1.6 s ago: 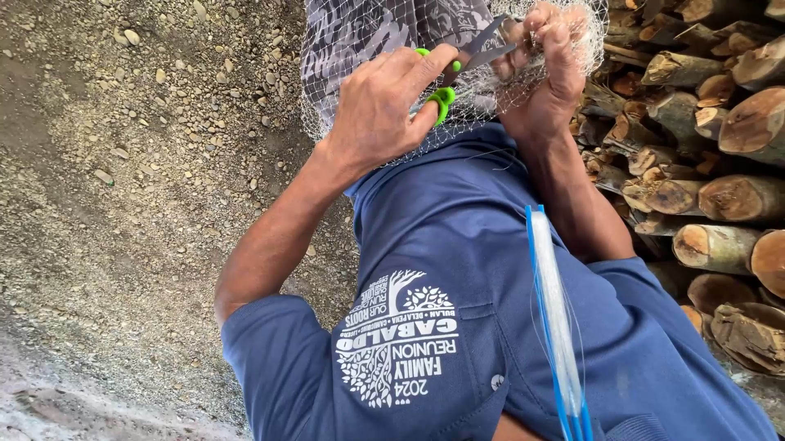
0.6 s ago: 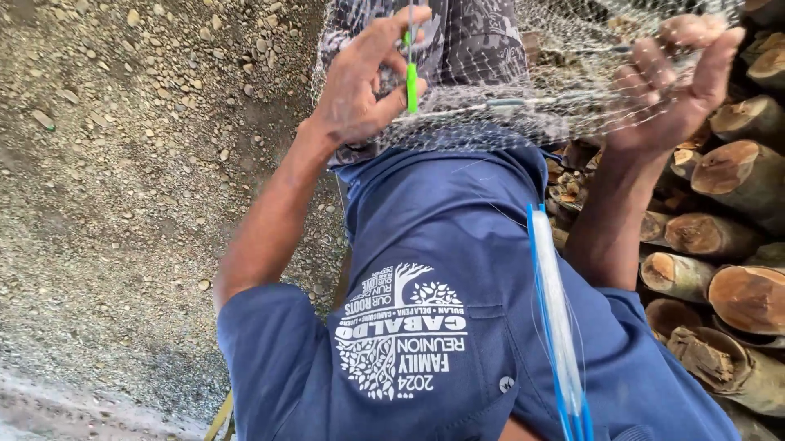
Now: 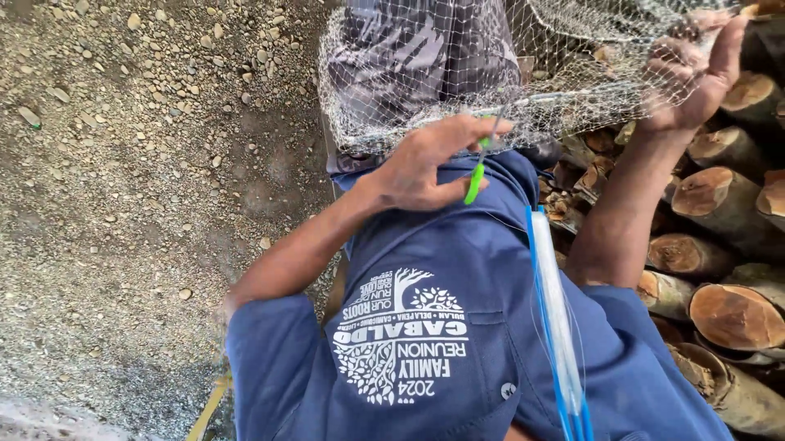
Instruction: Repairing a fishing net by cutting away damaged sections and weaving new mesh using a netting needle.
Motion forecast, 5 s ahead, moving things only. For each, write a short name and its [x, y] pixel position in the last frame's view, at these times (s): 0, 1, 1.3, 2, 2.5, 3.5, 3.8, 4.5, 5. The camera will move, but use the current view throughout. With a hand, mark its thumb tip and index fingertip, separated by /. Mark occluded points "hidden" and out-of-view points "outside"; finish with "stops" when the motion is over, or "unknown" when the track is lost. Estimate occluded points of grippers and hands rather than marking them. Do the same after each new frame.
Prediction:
green-handled scissors: [483, 157] [430, 194] [419, 191] [427, 166] [426, 115] [451, 81] outside outside outside
white fishing net: [527, 76] [526, 80] [530, 82] [513, 30] outside outside outside outside outside
left hand: [484, 180]/[506, 128] [438, 211]/[454, 164] [427, 207]/[441, 155] [432, 181]/[444, 134] [434, 142]/[440, 87] [451, 108]/[466, 50] outside outside outside
right hand: [744, 25]/outside [725, 62]/[710, 71] [728, 54]/[708, 60] [651, 14]/[648, 25] outside outside outside outside outside

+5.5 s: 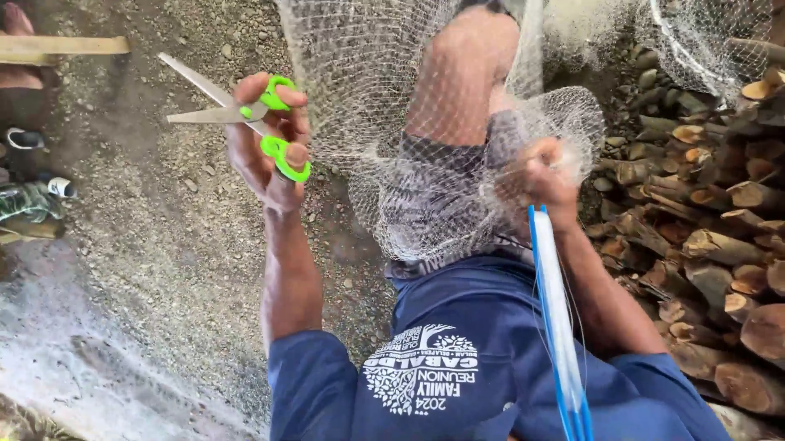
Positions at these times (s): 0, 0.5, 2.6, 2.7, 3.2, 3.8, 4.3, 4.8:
green-handled scissors: [251, 116] [428, 113] [441, 149] [452, 174] [419, 246] [415, 277] [514, 292] [527, 298]
white fishing net: [448, 129] [529, 128] [561, 201] [560, 205] [525, 204] [517, 204] [526, 200] [547, 179]
left hand: [300, 144]/[268, 83] [452, 160]/[455, 84] [453, 178]/[457, 143] [458, 195]/[466, 155] [425, 261]/[433, 225] [427, 297]/[434, 253] [522, 316]/[547, 262] [528, 322]/[555, 274]
right hand: [530, 166]/[532, 166] [631, 147]/[560, 116] [739, 246]/[667, 214] [679, 255]/[643, 221] [638, 203]/[626, 213] [637, 176]/[625, 184] [697, 186]/[624, 171] [641, 179]/[539, 142]

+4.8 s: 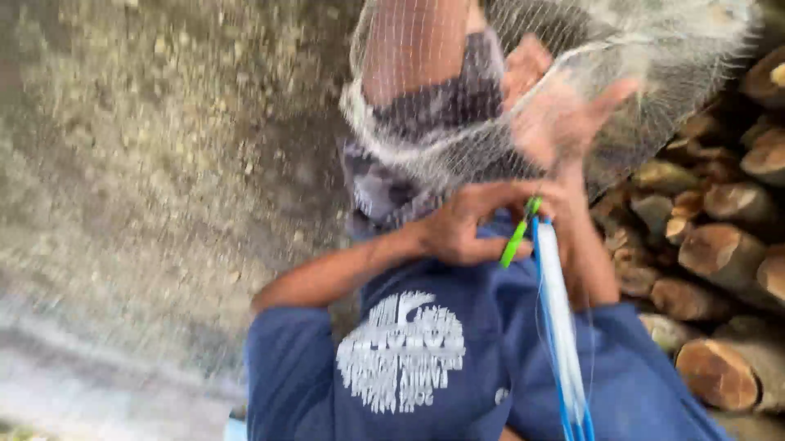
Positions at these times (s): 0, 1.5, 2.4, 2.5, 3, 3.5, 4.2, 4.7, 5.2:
green-handled scissors: [525, 223] [375, 83] [324, 156] [327, 152] [377, 134] [450, 163] [435, 168] stops
white fishing net: [527, 92] [532, 134] [478, 135] [478, 139] [487, 162] [499, 192] [499, 191] [493, 187] [494, 184]
left hand: [527, 249]/[556, 193] [402, 121]/[398, 62] [345, 169]/[337, 141] [348, 173]/[340, 137] [376, 159]/[382, 114] [460, 178]/[466, 140] [445, 185]/[450, 150] stops
right hand: [628, 83]/[520, 46] [647, 167]/[649, 169] [559, 104]/[547, 112] [558, 109]/[549, 118] [562, 164]/[550, 130] [560, 185]/[549, 177] [563, 185]/[551, 158] [561, 166]/[551, 150] [568, 173]/[566, 136]

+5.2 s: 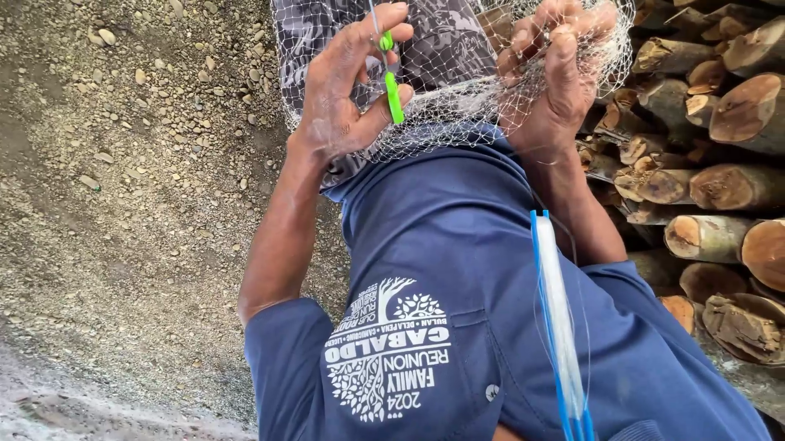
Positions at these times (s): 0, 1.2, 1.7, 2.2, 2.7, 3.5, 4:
green-handled scissors: [386, 56] [378, 62] [398, 58] [388, 80] [383, 71] [439, 172] [445, 154]
white fishing net: [466, 80] [459, 87] [459, 88] [469, 92] [470, 87] [445, 81] [448, 72]
left hand: [408, 84]/[393, 16] [402, 88]/[390, 18] [418, 72]/[405, 6] [374, 81]/[390, 41] [363, 65]/[387, 34] [410, 180]/[409, 161] [415, 150]/[433, 143]
right hand: [557, 49]/[548, 13] [545, 43]/[507, 33] [534, 47]/[512, 47] [517, 56]/[495, 48] [515, 63]/[520, 34] [540, 23]/[506, 38] [549, 9]/[515, 29]

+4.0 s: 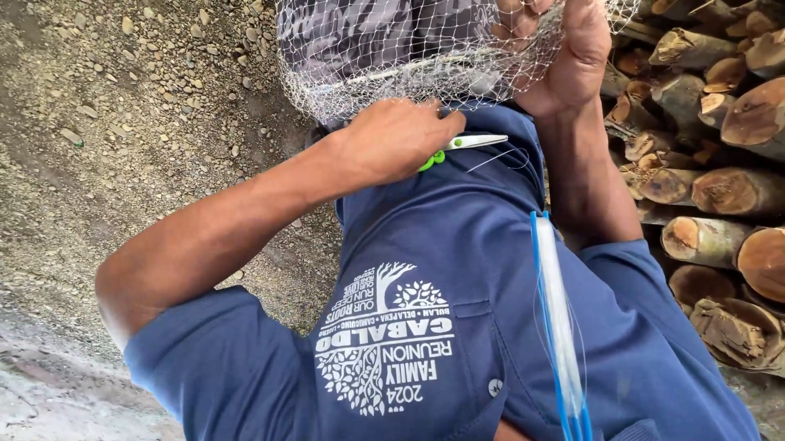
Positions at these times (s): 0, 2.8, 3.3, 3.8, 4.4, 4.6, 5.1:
green-handled scissors: [455, 143] [427, 144] [427, 144] [427, 144] [456, 130] [457, 131] [419, 141]
white fishing net: [466, 56] [440, 77] [456, 72] [454, 73] [438, 68] stops
right hand: outside/[543, 14] [477, 30]/[462, 21] [482, 47]/[474, 59] [480, 50]/[483, 34] [482, 43]/[471, 56] [481, 41]/[488, 50] [503, 37]/[494, 35]

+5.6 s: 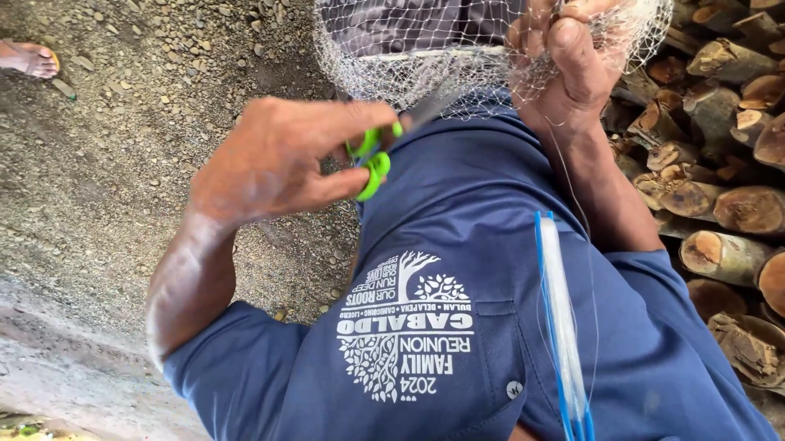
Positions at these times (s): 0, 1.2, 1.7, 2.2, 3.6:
green-handled scissors: [396, 131] [457, 31] [461, 35] [453, 32] [459, 28]
white fishing net: [491, 54] [512, 72] stops
left hand: [383, 174]/[400, 130] [422, 22]/[443, 14] [432, 31]/[454, 12] [427, 24]/[443, 11] [423, 28]/[448, 12]
right hand: [557, 29]/[566, 20] [549, 39]/[552, 43] [542, 44]/[548, 39] [546, 42]/[560, 35] [534, 40]/[552, 36]

